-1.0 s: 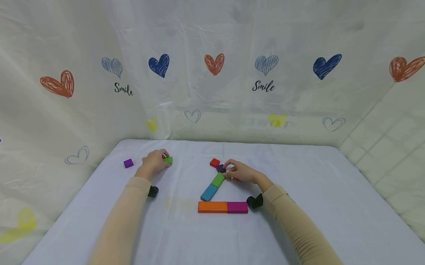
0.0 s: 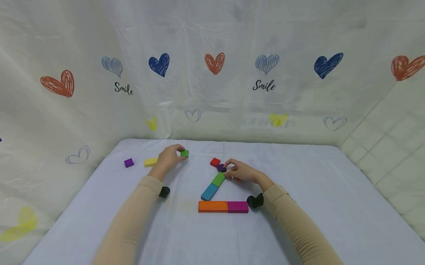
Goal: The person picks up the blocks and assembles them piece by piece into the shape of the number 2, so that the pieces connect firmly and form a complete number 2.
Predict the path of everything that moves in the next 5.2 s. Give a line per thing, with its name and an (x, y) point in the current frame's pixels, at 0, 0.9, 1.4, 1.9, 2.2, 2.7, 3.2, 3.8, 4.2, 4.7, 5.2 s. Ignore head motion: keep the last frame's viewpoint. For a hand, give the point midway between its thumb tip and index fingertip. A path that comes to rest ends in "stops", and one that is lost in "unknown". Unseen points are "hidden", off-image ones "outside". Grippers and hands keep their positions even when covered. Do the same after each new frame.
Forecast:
small green square block: (185, 154) (197, 155) (201, 156) (204, 157) (205, 159) stops
left hand: (191, 154) (204, 156) (208, 158) (210, 158) stops

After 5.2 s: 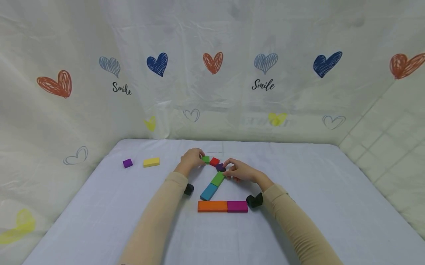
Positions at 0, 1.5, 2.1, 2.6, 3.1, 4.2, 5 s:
left hand: (210, 161) (206, 158) (193, 155) (177, 153) (160, 154) (154, 163) (158, 163)

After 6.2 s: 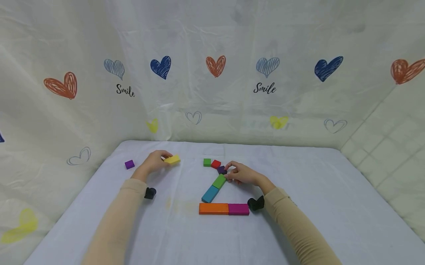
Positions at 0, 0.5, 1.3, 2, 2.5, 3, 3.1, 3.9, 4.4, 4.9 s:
yellow rectangular block: (172, 160) (178, 158) (189, 162) (194, 161) stops
left hand: (176, 161) (183, 160) (193, 163) (197, 163) stops

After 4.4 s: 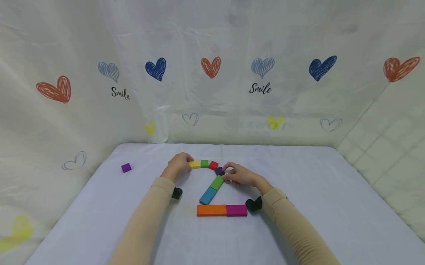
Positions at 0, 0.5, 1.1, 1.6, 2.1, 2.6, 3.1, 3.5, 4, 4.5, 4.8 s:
left hand: (197, 166) (197, 166) (197, 166) (197, 166) (197, 166) (197, 166) (197, 166) (195, 162) (189, 155) (177, 152) (164, 154)

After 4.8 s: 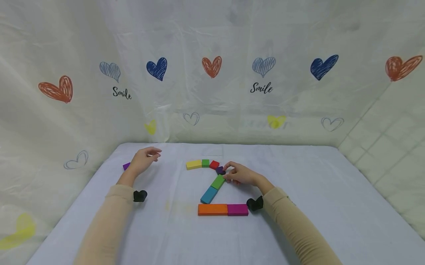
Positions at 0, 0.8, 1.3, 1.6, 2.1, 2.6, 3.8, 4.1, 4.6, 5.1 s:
bright purple square block: (126, 166) (126, 166) (126, 166) (127, 166) (127, 166) (129, 166) (140, 157) (146, 156) (156, 155) (165, 154)
left hand: (165, 154) (134, 159) (129, 167) (129, 168) (131, 168) (132, 168) (146, 158) (151, 157) (162, 156) (171, 154)

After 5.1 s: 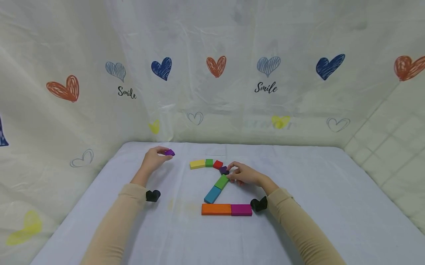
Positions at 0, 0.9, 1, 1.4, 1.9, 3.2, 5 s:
bright purple square block: (169, 153) (182, 159) (183, 160) (184, 164) (185, 165) stops
left hand: (175, 154) (188, 160) (188, 162) (189, 165) (191, 167) stops

